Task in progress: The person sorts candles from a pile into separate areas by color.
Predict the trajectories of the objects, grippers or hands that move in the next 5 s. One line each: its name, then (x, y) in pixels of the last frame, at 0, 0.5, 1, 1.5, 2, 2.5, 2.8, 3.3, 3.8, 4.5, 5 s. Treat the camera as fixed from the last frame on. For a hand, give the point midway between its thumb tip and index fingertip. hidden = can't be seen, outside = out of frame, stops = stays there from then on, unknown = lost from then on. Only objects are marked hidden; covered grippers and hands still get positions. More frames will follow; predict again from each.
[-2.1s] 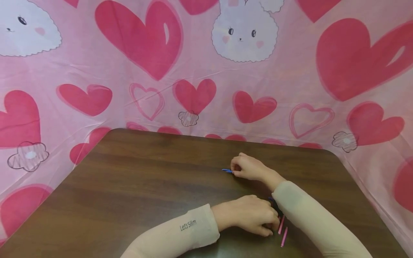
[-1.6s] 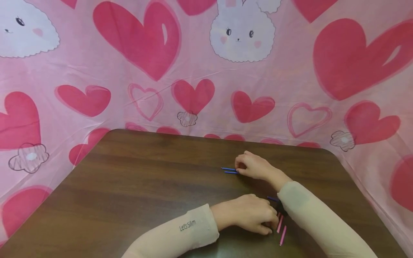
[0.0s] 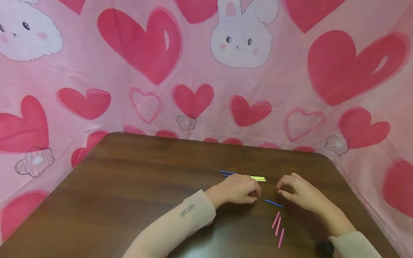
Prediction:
blue candle: (274, 204) (274, 204) (274, 204) (278, 204) (276, 205) (270, 200) (266, 195) (255, 191) (245, 187) (236, 179) (233, 177)
left hand: (258, 201) (266, 199) (271, 204) (270, 205) (270, 205) (262, 201) (256, 196) (246, 192) (236, 188) (228, 180) (225, 178)
right hand: (279, 193) (286, 209) (288, 218) (287, 221) (284, 222) (283, 222) (283, 222) (282, 220) stops

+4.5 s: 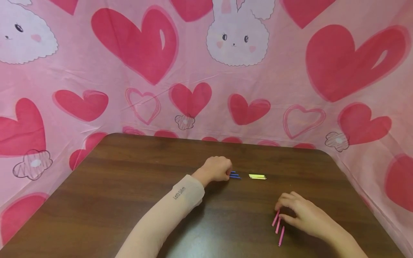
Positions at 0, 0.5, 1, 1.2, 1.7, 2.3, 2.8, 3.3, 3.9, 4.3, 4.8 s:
pink candle: (276, 218) (276, 218) (276, 218) (276, 218) (276, 218) (276, 218) (274, 217) (274, 215) (277, 213) (274, 210) (269, 208)
left hand: (227, 178) (224, 176) (224, 175) (225, 176) (231, 183) (248, 199) (260, 210) (265, 215) (266, 216) (266, 215) (261, 212)
right hand: (279, 218) (281, 217) (281, 216) (281, 215) (282, 214) (281, 215) (282, 216) (284, 216) (289, 216) (282, 214) (277, 212)

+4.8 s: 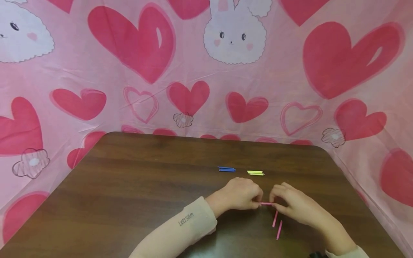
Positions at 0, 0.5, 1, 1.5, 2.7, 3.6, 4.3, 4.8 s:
pink candle: (266, 204) (250, 202) (230, 192) (211, 178) (198, 166) stops
left hand: (258, 208) (241, 203) (221, 195) (204, 180) (193, 168) (193, 168) (198, 166) (208, 178)
right hand: (274, 208) (277, 209) (279, 212) (280, 215) (279, 218) (279, 219) (282, 217) (284, 219)

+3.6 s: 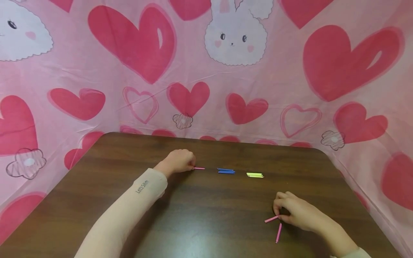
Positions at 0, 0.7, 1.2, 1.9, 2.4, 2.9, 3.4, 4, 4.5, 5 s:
pink candle: (272, 219) (273, 216) (274, 218) (273, 217) (269, 216) (267, 216) (265, 216) (262, 217) (261, 215) (259, 212)
left hand: (192, 170) (197, 168) (208, 180) (228, 193) (240, 203) (253, 213) (257, 219) (255, 222) (252, 220) (248, 216)
right hand: (279, 222) (281, 220) (283, 222) (282, 221) (278, 221) (277, 222) (275, 222) (272, 222) (272, 221) (268, 217)

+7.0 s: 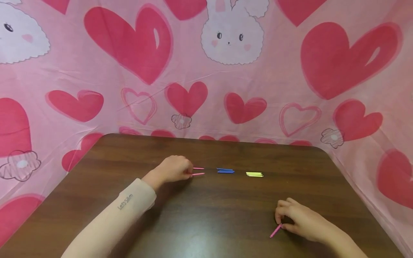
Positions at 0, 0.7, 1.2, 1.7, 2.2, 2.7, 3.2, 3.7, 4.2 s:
pink candle: (276, 231) (273, 228) (273, 226) (273, 225) (275, 221) (272, 217) (266, 216) (260, 215) (256, 213)
left hand: (189, 178) (188, 173) (189, 173) (189, 171) (195, 176) (205, 187) (221, 198) (240, 207) (248, 214)
right hand: (281, 231) (281, 230) (282, 230) (282, 228) (284, 225) (283, 222) (277, 221) (271, 219) (265, 217)

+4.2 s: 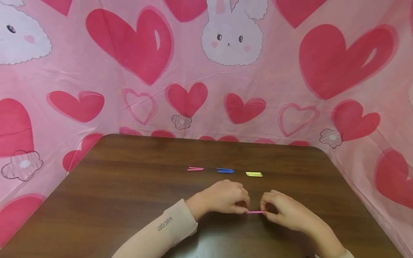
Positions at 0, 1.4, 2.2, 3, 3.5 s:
pink candle: (256, 212) (249, 205) (222, 194) (198, 181) (196, 174)
left hand: (247, 213) (240, 208) (215, 197) (193, 185) (190, 179)
right hand: (264, 216) (256, 208) (263, 210) (278, 209) (289, 209)

